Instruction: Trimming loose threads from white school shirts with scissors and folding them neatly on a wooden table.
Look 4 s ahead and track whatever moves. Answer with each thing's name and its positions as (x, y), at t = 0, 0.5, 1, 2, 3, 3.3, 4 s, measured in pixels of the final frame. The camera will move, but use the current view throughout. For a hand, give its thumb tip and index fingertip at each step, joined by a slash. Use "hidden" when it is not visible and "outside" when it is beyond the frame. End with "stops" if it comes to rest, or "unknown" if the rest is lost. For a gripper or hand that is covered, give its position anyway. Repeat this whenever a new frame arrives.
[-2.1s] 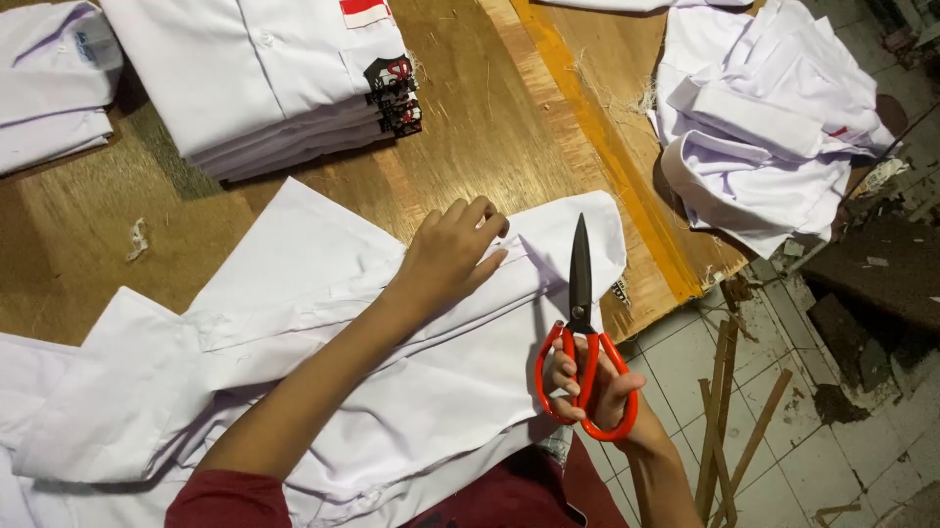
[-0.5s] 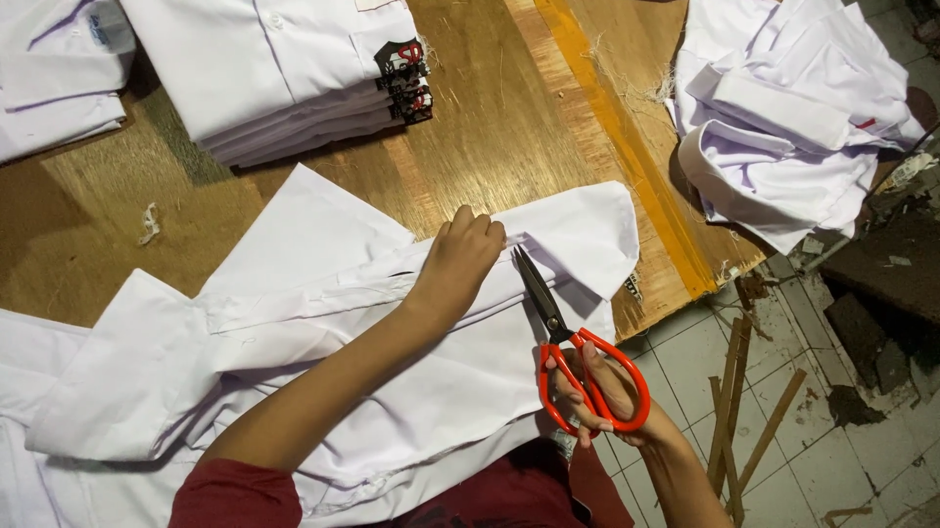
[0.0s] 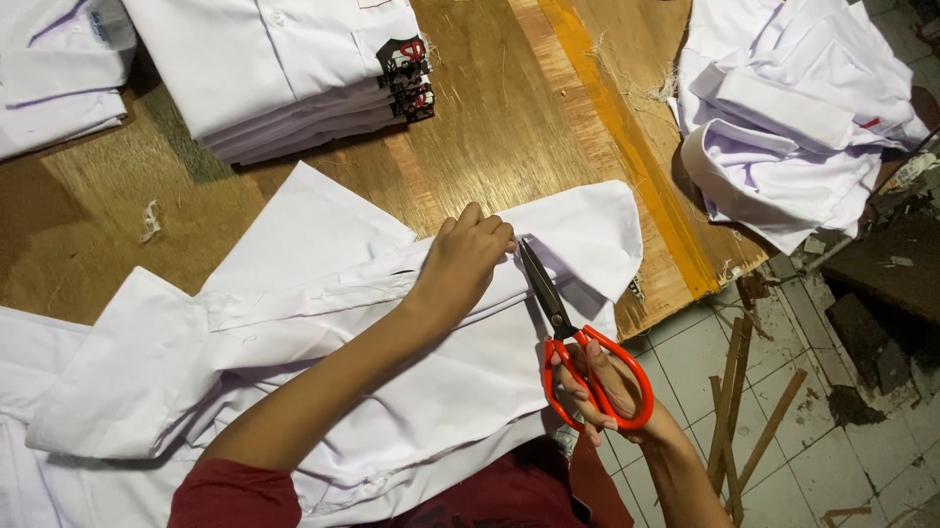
red-handled scissors: (566, 331) (570, 332) (573, 319) (576, 293) (559, 293) (559, 289) (576, 292)
left hand: (506, 245)/(501, 250) (479, 247)/(504, 248) (491, 219)/(488, 228) (488, 218)/(486, 225) (486, 213)/(484, 221) (486, 211)/(483, 221) (396, 142)/(418, 108)
right hand: (589, 342)/(557, 383) (592, 347)/(552, 370) (592, 379)/(597, 315) (592, 341)/(598, 288) (567, 330)/(579, 281) (570, 324)/(581, 279) (585, 325)/(594, 284)

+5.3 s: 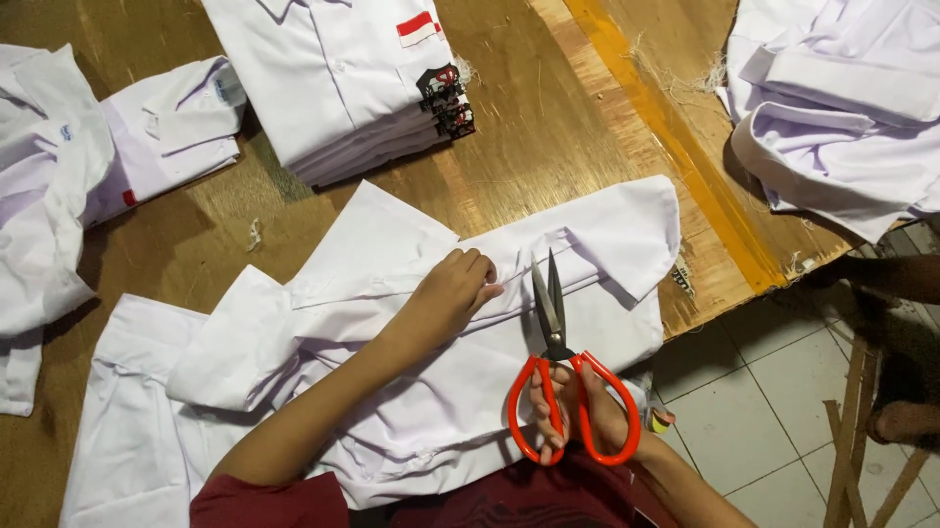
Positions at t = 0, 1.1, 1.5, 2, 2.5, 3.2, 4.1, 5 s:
red-handled scissors: (558, 352) (540, 364) (538, 355) (528, 337) (525, 334) (555, 318) (528, 295) (524, 286)
left hand: (501, 288)/(487, 283) (485, 272)/(480, 278) (488, 274)/(491, 277) (488, 280)/(490, 284) (487, 282)/(489, 285) (437, 237)/(441, 238) (431, 245)/(437, 247) (430, 240)/(433, 245)
right hand: (587, 357)/(541, 402) (554, 359)/(539, 435) (553, 349)/(528, 413) (541, 330)/(518, 389) (534, 327)/(517, 389) (552, 353)/(573, 315) (542, 318)/(554, 276) (535, 309)/(550, 275)

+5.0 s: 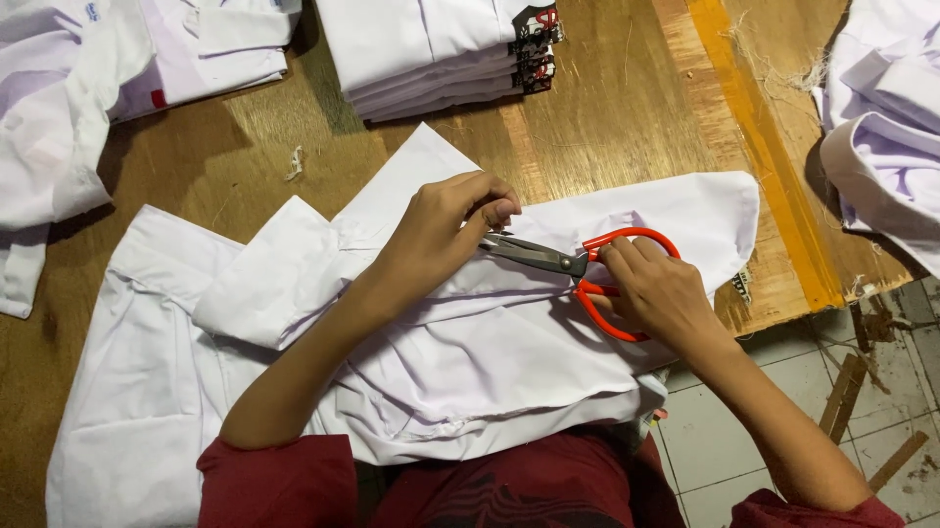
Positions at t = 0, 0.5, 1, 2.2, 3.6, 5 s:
red-handled scissors: (577, 265) (577, 263) (610, 264) (609, 272) (603, 272) (600, 273)
left hand: (517, 201)/(514, 207) (516, 203)/(515, 210) (482, 261)/(467, 267) (454, 173)/(450, 175) (414, 134)/(399, 144) (459, 220)/(471, 218)
right hand: (585, 292)/(607, 258) (584, 289)/(607, 256) (611, 296)/(635, 262) (628, 278)/(586, 311) (625, 272)/(579, 307) (624, 271)/(577, 308)

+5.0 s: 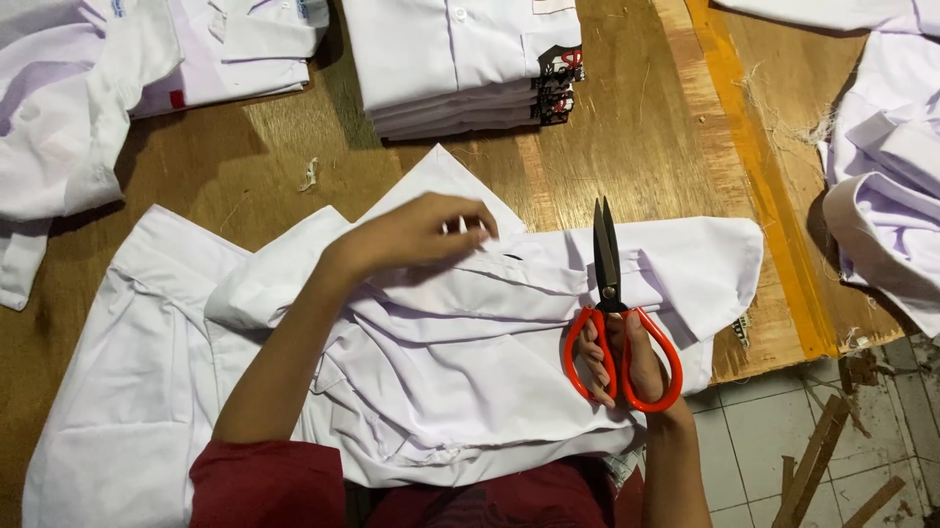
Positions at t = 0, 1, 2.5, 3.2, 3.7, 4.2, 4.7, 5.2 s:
red-handled scissors: (611, 305) (541, 371) (530, 351) (528, 352) (529, 352) (610, 308) (552, 279) (549, 276)
left hand: (479, 245)/(490, 243) (462, 262)/(483, 267) (483, 268)/(473, 275) (464, 269)/(473, 279) (453, 270)/(472, 282) (433, 219)/(427, 232) stops
right hand: (636, 306)/(585, 338) (561, 368)/(532, 418) (546, 348)/(525, 401) (544, 350)/(524, 403) (544, 350)/(525, 401) (566, 379)/(605, 302) (592, 331)/(577, 274) (581, 316)/(579, 268)

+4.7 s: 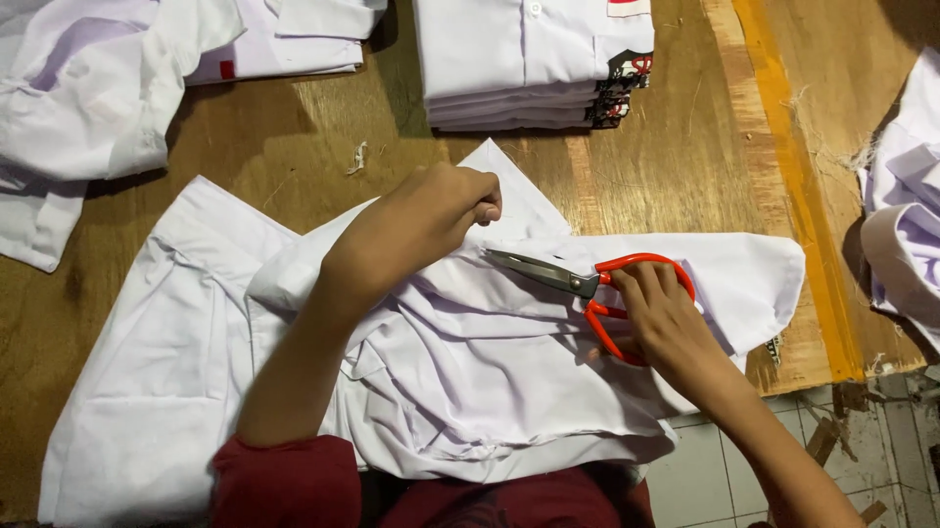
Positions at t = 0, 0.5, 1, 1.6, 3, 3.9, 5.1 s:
red-handled scissors: (587, 286) (586, 283) (575, 276) (577, 273) (630, 217) (610, 163) (613, 195)
white school shirt with badge: (507, 326) (507, 326) (507, 326) (507, 326) (533, 314) (543, 304) (550, 304)
left hand: (485, 210)/(477, 220) (490, 213)/(478, 223) (499, 219)/(489, 227) (504, 218)/(498, 223) (489, 227)/(462, 208) (478, 190)/(473, 180) (470, 199)/(466, 195)
right hand: (623, 342)/(616, 283) (615, 325)/(619, 278) (605, 317)/(616, 272) (594, 307)/(607, 269) (647, 265)/(660, 224) (597, 216)/(630, 162) (594, 210)/(629, 181)

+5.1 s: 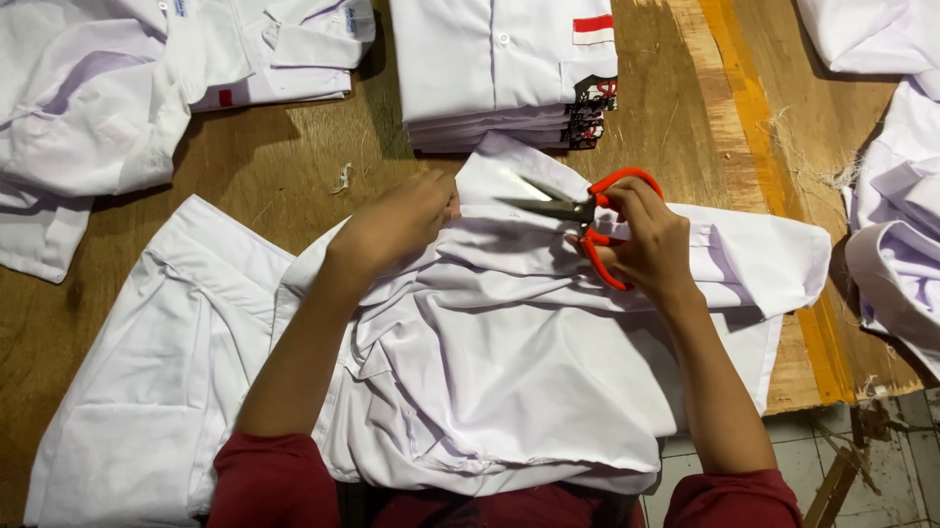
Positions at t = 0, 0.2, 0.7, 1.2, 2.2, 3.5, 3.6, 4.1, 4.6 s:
red-handled scissors: (585, 213) (568, 219) (573, 216) (587, 210) (628, 225) (646, 220) (641, 255) (653, 352) (664, 361)
white school shirt with badge: (526, 320) (524, 318) (525, 320) (523, 320) (508, 318) (512, 322) (514, 327) (524, 334) (522, 340)
left hand: (447, 217)/(445, 214) (445, 200)/(436, 197) (377, 118)/(382, 108) (426, 218)/(421, 201) (362, 232)/(361, 250) (293, 173)/(356, 160) (295, 181)/(351, 171) (287, 331)/(338, 319) (300, 358)/(343, 355)
right hand: (568, 228)/(599, 200) (559, 243)/(588, 206) (565, 238)/(595, 207) (580, 238)/(603, 206) (602, 245)/(615, 211) (641, 251)/(654, 228) (664, 280)/(663, 247) (652, 360)/(681, 345) (679, 379)/(691, 358)

